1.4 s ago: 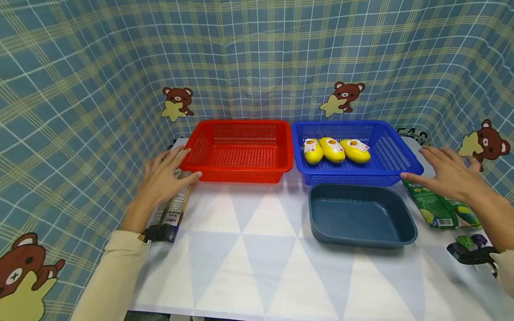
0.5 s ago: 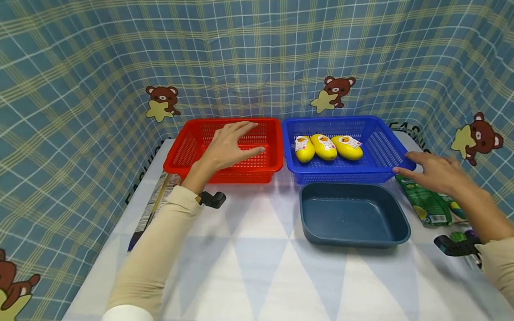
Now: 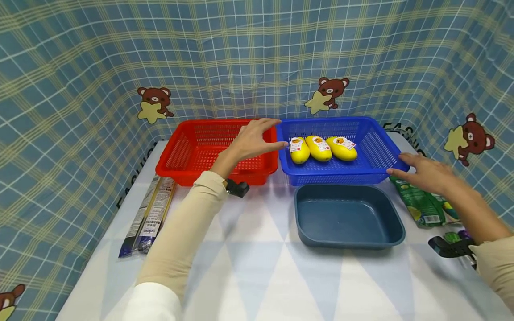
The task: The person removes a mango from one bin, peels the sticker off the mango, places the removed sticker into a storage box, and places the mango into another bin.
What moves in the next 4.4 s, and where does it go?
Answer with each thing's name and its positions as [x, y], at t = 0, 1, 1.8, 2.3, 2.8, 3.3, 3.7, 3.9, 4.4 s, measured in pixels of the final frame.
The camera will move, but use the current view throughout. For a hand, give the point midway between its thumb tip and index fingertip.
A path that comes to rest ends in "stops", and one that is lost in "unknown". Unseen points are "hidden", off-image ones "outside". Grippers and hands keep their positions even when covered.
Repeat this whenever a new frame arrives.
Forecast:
yellow mango: [300, 151] [300, 151] [300, 151] [299, 149] [300, 149] [302, 147] [305, 139] [307, 135] [296, 136]
white fruit sticker: [296, 144] [296, 144] hidden hidden hidden hidden [302, 133] [303, 130] [291, 129]
left hand: [282, 132] [306, 132] [306, 139] [301, 149] [299, 151] [303, 148] [306, 140] [307, 137] [298, 137]

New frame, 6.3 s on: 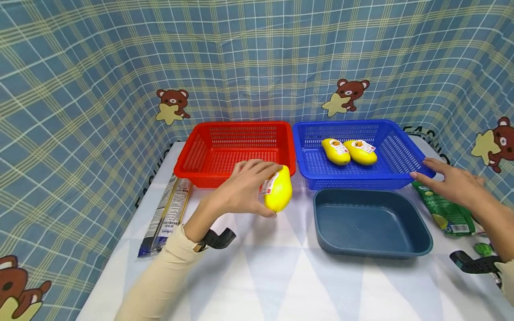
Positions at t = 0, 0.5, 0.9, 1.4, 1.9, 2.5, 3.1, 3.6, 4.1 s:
yellow mango: [278, 188] [273, 208] [269, 217] [266, 222] stops
white fruit sticker: [268, 185] [263, 204] [260, 214] [257, 217] [262, 215] [263, 215] [264, 215] [262, 214] [260, 213]
left hand: [277, 191] [272, 210] [269, 219] stops
right hand: [422, 166] [422, 166] [422, 166] [421, 165] [387, 170] [319, 199] [274, 222] [263, 224] [263, 216]

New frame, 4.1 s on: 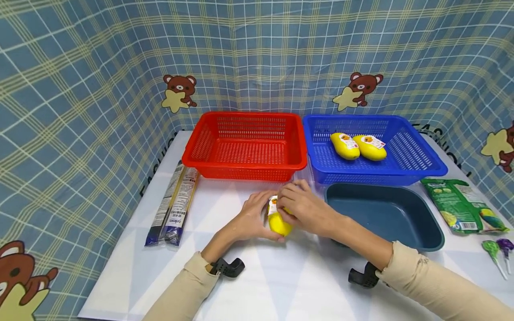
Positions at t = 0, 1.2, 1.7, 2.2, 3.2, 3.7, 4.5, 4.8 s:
white fruit sticker: [274, 206] [345, 194] [338, 198] [341, 210] stops
right hand: [277, 209] [347, 189] [341, 199] [340, 213] [330, 202] [303, 207] [284, 216] [281, 215]

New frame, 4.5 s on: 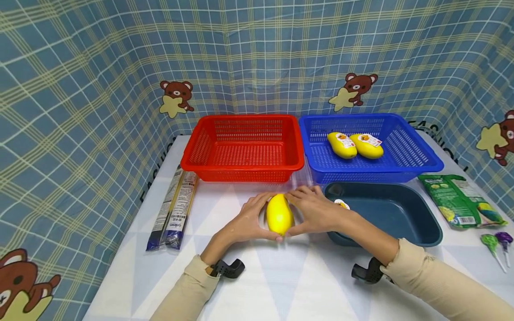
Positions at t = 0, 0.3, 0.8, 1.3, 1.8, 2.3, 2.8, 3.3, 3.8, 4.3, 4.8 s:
yellow mango: [279, 215] [279, 214] [279, 215] [279, 215] [277, 215] [281, 196] [274, 170] [258, 151] [241, 137] [225, 130] [219, 141]
left hand: [277, 216] [278, 216] [267, 194] [218, 155] [190, 152] [190, 159] stops
right hand: [282, 217] [279, 216] [279, 216] [279, 216] [277, 214] [282, 197] [275, 170] [257, 150] [240, 136] [224, 129] [217, 139]

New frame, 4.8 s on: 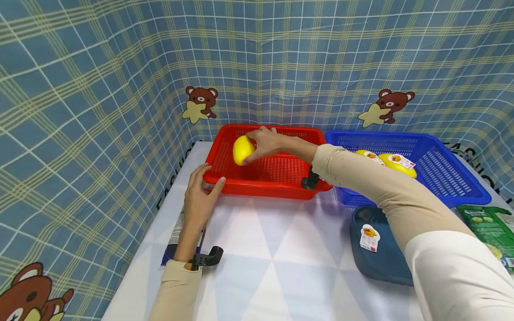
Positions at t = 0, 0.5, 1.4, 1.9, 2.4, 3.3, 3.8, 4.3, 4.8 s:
right hand: [241, 149] [241, 151] [238, 155] [257, 142] [292, 149] [363, 169] [393, 176] [423, 178] [449, 180]

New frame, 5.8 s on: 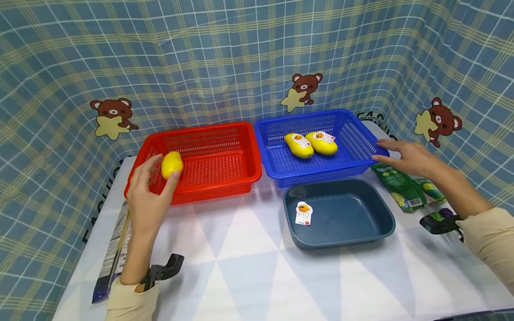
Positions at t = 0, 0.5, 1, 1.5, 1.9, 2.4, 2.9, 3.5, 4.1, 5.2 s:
yellow mango: [299, 145] [299, 145] [299, 145] [299, 145] [299, 145] [299, 145] [300, 148] [299, 133] [293, 131] [256, 163]
left hand: [166, 164] [236, 137] [274, 110] [288, 111] [293, 122] [295, 137] [296, 146] [295, 133] [290, 130] [251, 164]

